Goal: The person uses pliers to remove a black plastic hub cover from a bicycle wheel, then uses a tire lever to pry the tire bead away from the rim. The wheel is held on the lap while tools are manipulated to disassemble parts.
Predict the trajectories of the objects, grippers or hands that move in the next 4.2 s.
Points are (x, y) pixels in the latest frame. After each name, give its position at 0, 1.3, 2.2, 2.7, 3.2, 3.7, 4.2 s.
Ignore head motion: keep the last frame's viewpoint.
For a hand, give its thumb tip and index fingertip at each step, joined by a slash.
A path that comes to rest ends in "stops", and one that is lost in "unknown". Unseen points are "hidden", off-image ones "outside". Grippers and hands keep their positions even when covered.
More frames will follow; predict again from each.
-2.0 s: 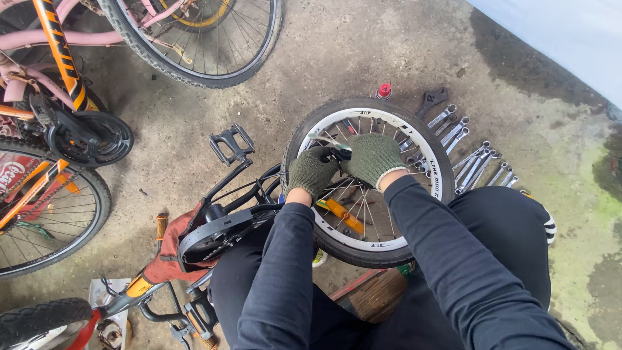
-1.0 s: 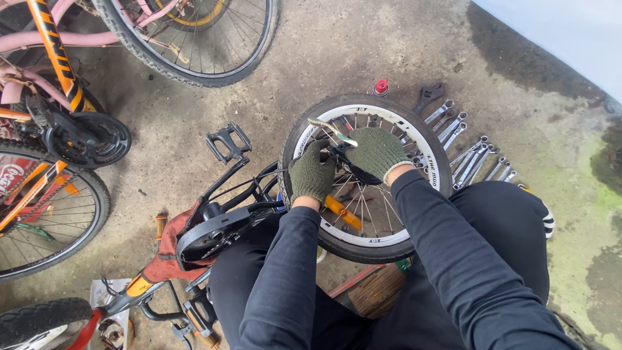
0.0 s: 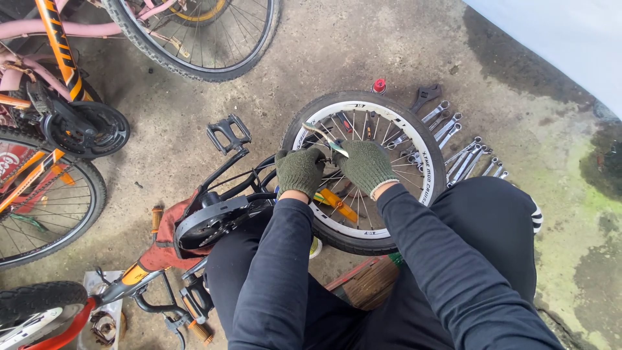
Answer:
metal pliers: (328, 139) (334, 147) (349, 134) (352, 133) (341, 141) stops
black round hub cover: (342, 160) (374, 156) (378, 154) stops
left hand: (322, 165)/(321, 158) (330, 165)/(330, 158) stops
right hand: (339, 159)/(343, 153) (338, 168)/(343, 153) (346, 158)/(354, 160) (345, 159)/(351, 161) (341, 166)/(350, 158) (341, 167)/(346, 151) (341, 166)/(344, 155)

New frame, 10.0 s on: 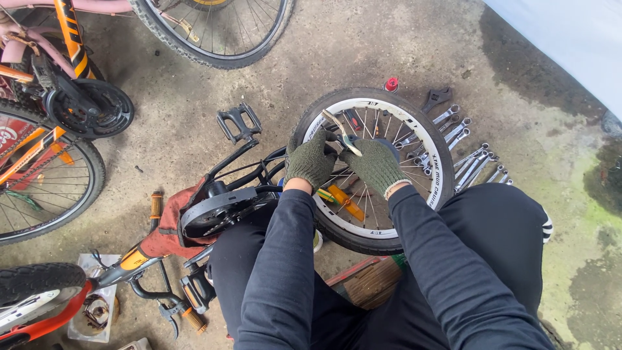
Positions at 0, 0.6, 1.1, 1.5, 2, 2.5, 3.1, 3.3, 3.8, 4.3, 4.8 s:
left hand: (331, 157)/(334, 140) (330, 156)/(333, 141) (334, 158)/(336, 141) (332, 158)/(332, 140) (335, 156)/(335, 131) (330, 159)/(329, 130) (333, 155)/(330, 128) (330, 156)/(328, 129) (328, 153)/(326, 132) (334, 153)/(333, 130) (329, 157)/(327, 133)
right hand: (346, 157)/(352, 150) (357, 151)/(355, 142) (350, 157)/(352, 139) (351, 152)/(353, 150) (353, 158)/(352, 138) (352, 152)/(353, 145) (350, 156)/(350, 135) (350, 156)/(349, 137) (347, 153)/(348, 136) (347, 152)/(350, 139) (347, 154)/(350, 143)

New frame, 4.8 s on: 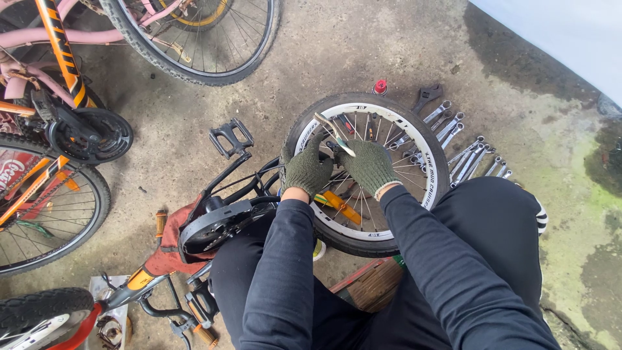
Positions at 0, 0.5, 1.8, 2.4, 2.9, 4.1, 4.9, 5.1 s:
metal pliers: (336, 134) (334, 134) (335, 133) (360, 136) (350, 138) (337, 142) stops
black round hub cover: hidden hidden hidden (357, 156) (353, 157) (347, 154) (375, 153) (375, 153)
left hand: (325, 163)/(321, 139) (325, 162)/(325, 139) (328, 162)/(327, 138) (303, 166)/(306, 151) (326, 167)/(322, 161) stops
right hand: (340, 158)/(344, 148) (342, 159)/(342, 145) (344, 158)/(344, 143) (369, 157)/(371, 139) (360, 159)/(362, 147) (351, 162)/(345, 150) (341, 161)/(342, 148) (342, 160)/(342, 146)

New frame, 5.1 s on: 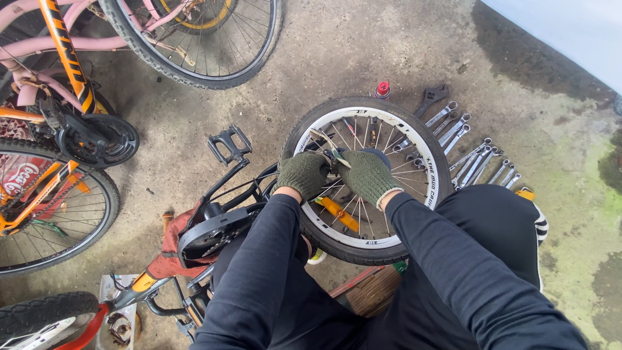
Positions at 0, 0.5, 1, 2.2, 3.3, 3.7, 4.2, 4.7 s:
metal pliers: (332, 148) (335, 146) (332, 145) (352, 118) (364, 131) (364, 136) (363, 138) (359, 140)
black round hub cover: (373, 159) (375, 161) (374, 160) (354, 167) (362, 168) (359, 170) (358, 168) (343, 162)
left hand: (326, 170)/(324, 169) (329, 171)/(322, 170) (334, 167)/(331, 163) (340, 162)/(330, 149) (335, 152)/(331, 145) (329, 155)/(326, 143) (328, 153)/(330, 137) (300, 170)/(301, 155)
right hand: (339, 166)/(340, 151) (332, 165)/(345, 166) (342, 166)/(339, 146) (353, 140)/(361, 140) (365, 149)/(373, 147) (368, 150)/(374, 152) (367, 153)/(372, 151) (357, 168)/(360, 164)

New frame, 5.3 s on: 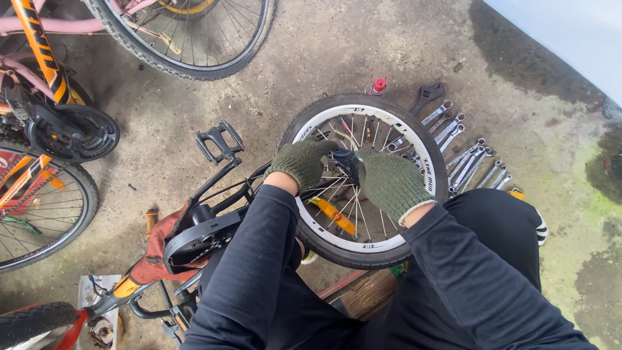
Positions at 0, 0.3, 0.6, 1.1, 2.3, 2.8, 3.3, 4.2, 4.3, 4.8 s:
metal pliers: (353, 142) (354, 143) (355, 141) (356, 144) (352, 147) (353, 146) (365, 140) (338, 154) (337, 158) hidden
black round hub cover: (349, 165) (351, 164) (351, 165) (352, 167) (348, 165) (347, 162) (354, 167) (339, 172) (338, 175) (365, 162)
left hand: (322, 163)/(334, 144) (323, 161)/(331, 143) (327, 158)/(328, 153) (323, 175)/(326, 159) (332, 174)/(321, 162) (334, 181)/(329, 150) (326, 178)/(319, 160) (320, 187)/(321, 170) (323, 184)/(321, 171) (326, 167)/(328, 162)
right hand: (350, 168)/(366, 167) (357, 161)/(367, 161) (360, 159)/(363, 157) (358, 157)/(368, 159) (355, 160)/(363, 157) (355, 159)/(363, 156) (369, 157)/(375, 155) (341, 173)/(348, 167) (338, 175)/(344, 173) (367, 173)/(365, 160)

